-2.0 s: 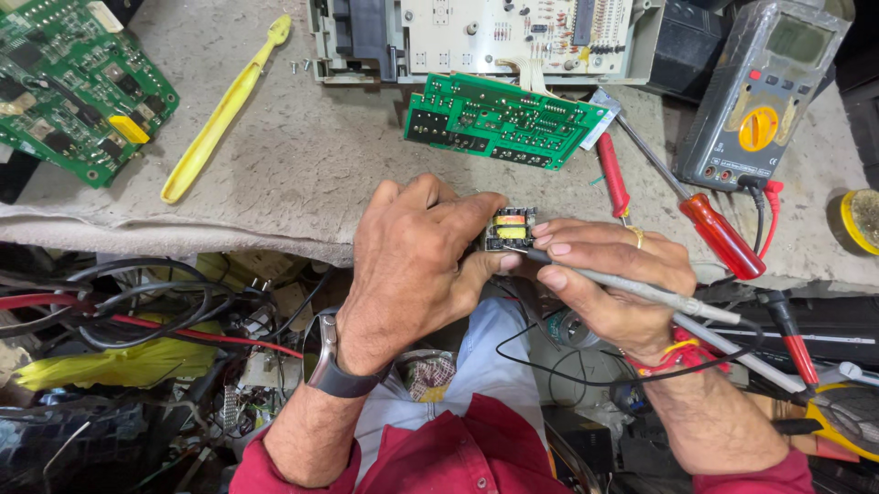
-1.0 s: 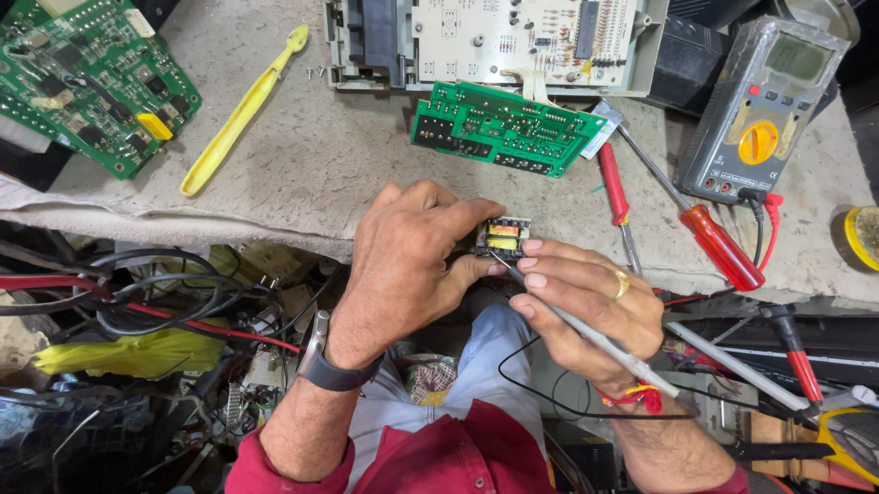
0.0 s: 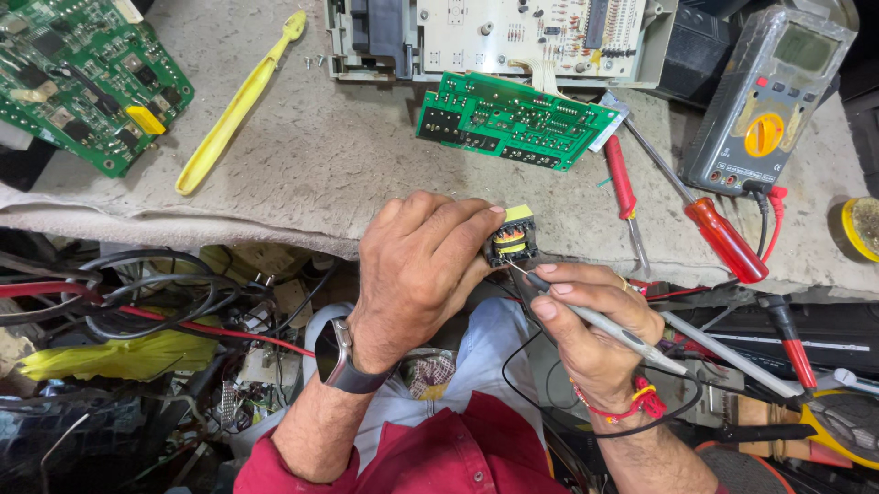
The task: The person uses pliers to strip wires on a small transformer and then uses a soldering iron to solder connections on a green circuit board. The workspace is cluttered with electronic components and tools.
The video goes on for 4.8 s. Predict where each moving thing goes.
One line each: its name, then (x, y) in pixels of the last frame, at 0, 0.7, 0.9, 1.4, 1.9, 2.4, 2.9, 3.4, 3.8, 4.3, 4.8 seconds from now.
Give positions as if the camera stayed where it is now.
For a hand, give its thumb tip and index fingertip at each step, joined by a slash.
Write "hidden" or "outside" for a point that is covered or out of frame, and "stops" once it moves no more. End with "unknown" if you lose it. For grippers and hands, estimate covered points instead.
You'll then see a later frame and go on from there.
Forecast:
small black and yellow transformer: (511, 237) (512, 235) (511, 235) (514, 236) (520, 239) (527, 236) (530, 236) (537, 238) (539, 236) (539, 231) (533, 219)
gray test probe with black lead: (599, 321) (579, 347) (570, 363) (650, 320) (671, 291) (681, 281) (678, 266) (682, 269) (688, 244) (723, 251) (651, 311)
left hand: (495, 264)/(499, 208) (484, 265)/(498, 206) (484, 262)/(499, 206) (493, 266)/(509, 210) (497, 254)/(521, 208) (491, 244)/(537, 193) (486, 239)/(541, 194) (487, 240)/(554, 196) (486, 238)/(558, 196) (499, 244)/(552, 193) (503, 244)/(530, 177)
right hand: (537, 299)/(555, 290) (517, 304)/(538, 301) (512, 312)/(529, 310) (573, 285)/(593, 273) (588, 287)/(585, 268) (594, 279)/(590, 261) (587, 269)/(597, 254) (602, 283)/(594, 267) (608, 271)/(602, 259) (633, 259)/(646, 246) (585, 278)/(604, 265)

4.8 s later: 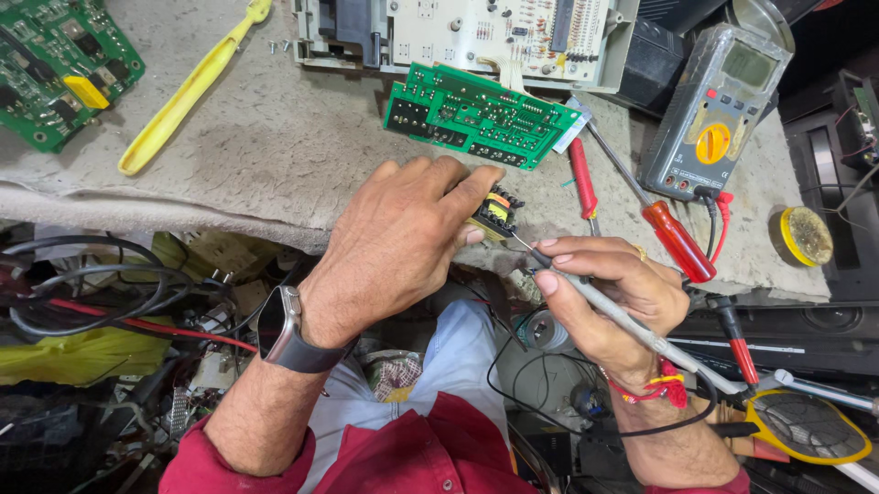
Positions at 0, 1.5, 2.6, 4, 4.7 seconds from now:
gray test probe with black lead: (604, 305) (569, 295) (593, 294) (561, 336) (544, 332)
left hand: (465, 238)/(492, 171) (470, 237)/(488, 180) (473, 248)/(480, 190) (465, 256)/(476, 208) (467, 253)/(468, 205)
right hand: (544, 273)/(561, 260) (532, 272)/(548, 264) (544, 263)/(553, 258) (517, 281)/(533, 276) (512, 277)/(530, 274)

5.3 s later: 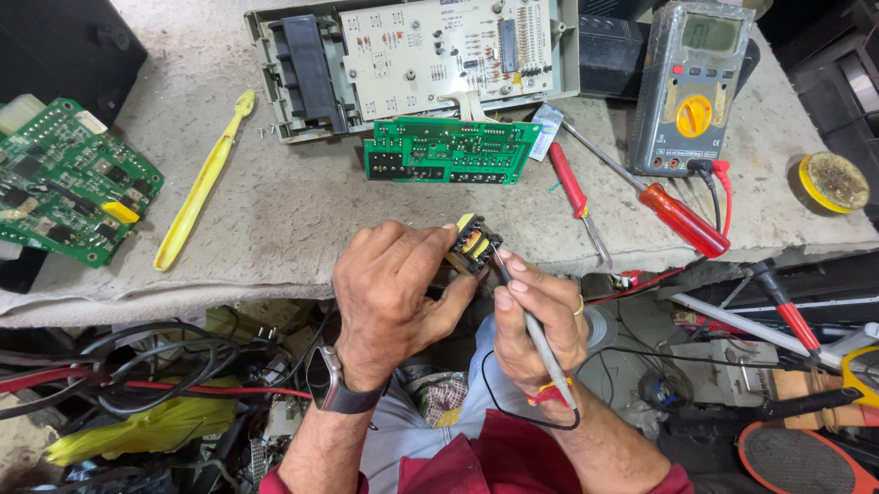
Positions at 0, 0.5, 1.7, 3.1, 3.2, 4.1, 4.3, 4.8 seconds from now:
gray test probe with black lead: (536, 331) (579, 306) (580, 341) (566, 337) (567, 337) (551, 336) (551, 322) (571, 330)
right hand: (500, 287)/(518, 281) (536, 265)/(541, 252) (518, 305)/(537, 292) (507, 296)/(525, 288) (507, 293)/(525, 285) (495, 289)/(515, 286) (493, 285)/(519, 278) (507, 294)/(527, 286)

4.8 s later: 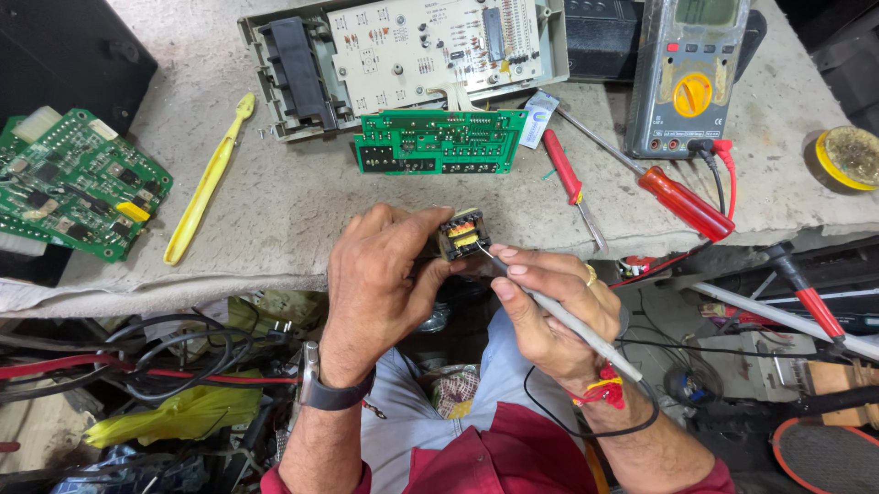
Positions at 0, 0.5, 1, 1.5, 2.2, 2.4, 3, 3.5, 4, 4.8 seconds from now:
gray test probe with black lead: (560, 314) (561, 307) (534, 339) (615, 269) (592, 282) (583, 280) (582, 242) (579, 236) (580, 245) (574, 233)
left hand: (451, 264)/(445, 211) (445, 268)/(445, 215) (441, 267)/(446, 216) (440, 267)/(451, 219) (458, 275)/(455, 207) (452, 269)/(438, 212) (435, 268)/(458, 237) (435, 269)/(462, 228) (442, 257)/(465, 222) (452, 255)/(449, 197)
right hand: (497, 280)/(516, 271) (499, 283)/(516, 274) (500, 286)/(489, 283) (547, 264)/(558, 251) (521, 277)/(525, 263) (510, 272)/(514, 256) (512, 257)/(506, 240) (511, 249)/(507, 240) (514, 253)/(522, 247) (519, 238)/(528, 229)

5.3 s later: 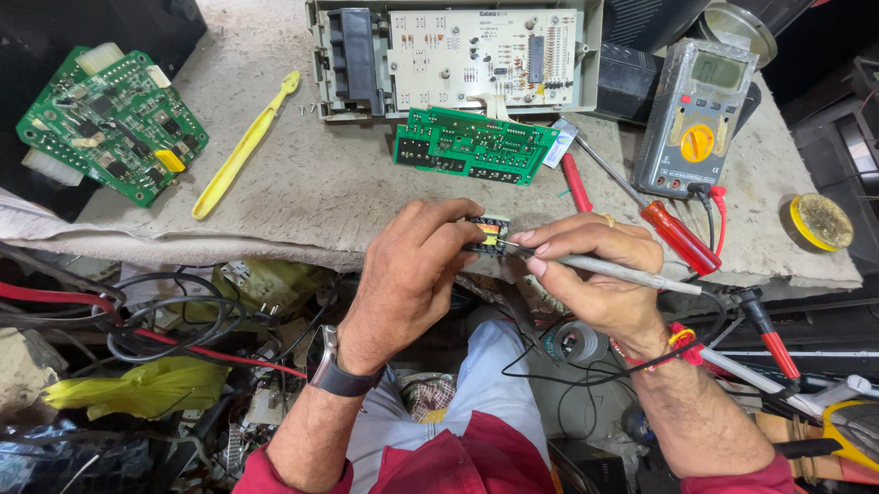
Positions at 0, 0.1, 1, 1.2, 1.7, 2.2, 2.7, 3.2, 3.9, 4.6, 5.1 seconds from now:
gray test probe with black lead: (604, 268) (599, 269) (585, 259) (583, 262) (584, 256) (574, 335) (561, 323) (557, 322) (571, 315) (585, 288) (578, 269)
left hand: (467, 258)/(476, 232) (465, 260)/(478, 235) (469, 255)/(481, 227) (468, 254)/(480, 225) (469, 264)/(482, 202) (489, 263)/(484, 219) (493, 260)/(486, 224) (490, 259)/(478, 216) (481, 266)/(492, 246) (481, 269)/(502, 235) (479, 260)/(501, 232)
right hand: (536, 261)/(541, 253) (533, 265)/(533, 257) (519, 260)/(529, 251) (519, 259)/(527, 251) (542, 253)/(552, 241) (528, 302)/(544, 288) (516, 289)/(530, 273) (513, 287)/(527, 273) (521, 282)/(527, 268) (527, 272)/(528, 256) (524, 263)/(528, 246)

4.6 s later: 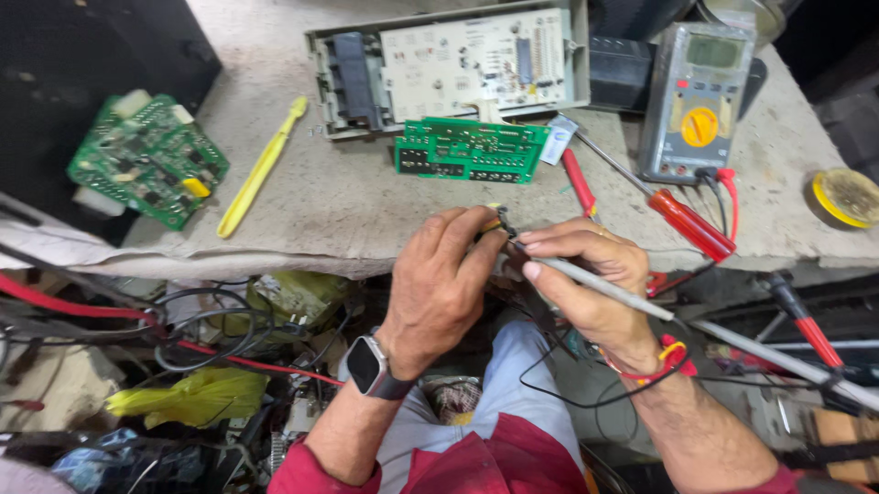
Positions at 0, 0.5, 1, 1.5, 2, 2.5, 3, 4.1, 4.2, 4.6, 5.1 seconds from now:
small black and yellow transformer: (494, 224) (486, 224) (498, 239) (495, 237) (485, 236) (479, 244) (478, 245) (472, 230) stops
gray test probe with black lead: (591, 280) (584, 262) (607, 275) (628, 347) (566, 328) (550, 266) (553, 263) (554, 311) (560, 295) (596, 256) (587, 261)
small scrap of yellow tape: hidden hidden hidden hidden hidden hidden (496, 248) (491, 305) (513, 290) (569, 232) hidden
left hand: (485, 267)/(501, 232) (481, 259)/(500, 229) (495, 266)/(492, 210) (495, 272)/(496, 221) (496, 279)/(493, 207) (496, 282)/(482, 218) (497, 284)/(481, 220) (485, 266)/(475, 196) (488, 268)/(475, 200) (504, 258)/(476, 201) (499, 262)/(472, 207)
right hand: (533, 268)/(531, 251) (531, 260)/(533, 242) (563, 271)/(566, 248) (569, 312)/(579, 277) (559, 307)/(552, 247) (518, 254)/(520, 239) (511, 249)/(518, 243) (500, 317)/(520, 301) (513, 302)/(535, 290) (557, 245)/(559, 225) (547, 256)/(578, 261)

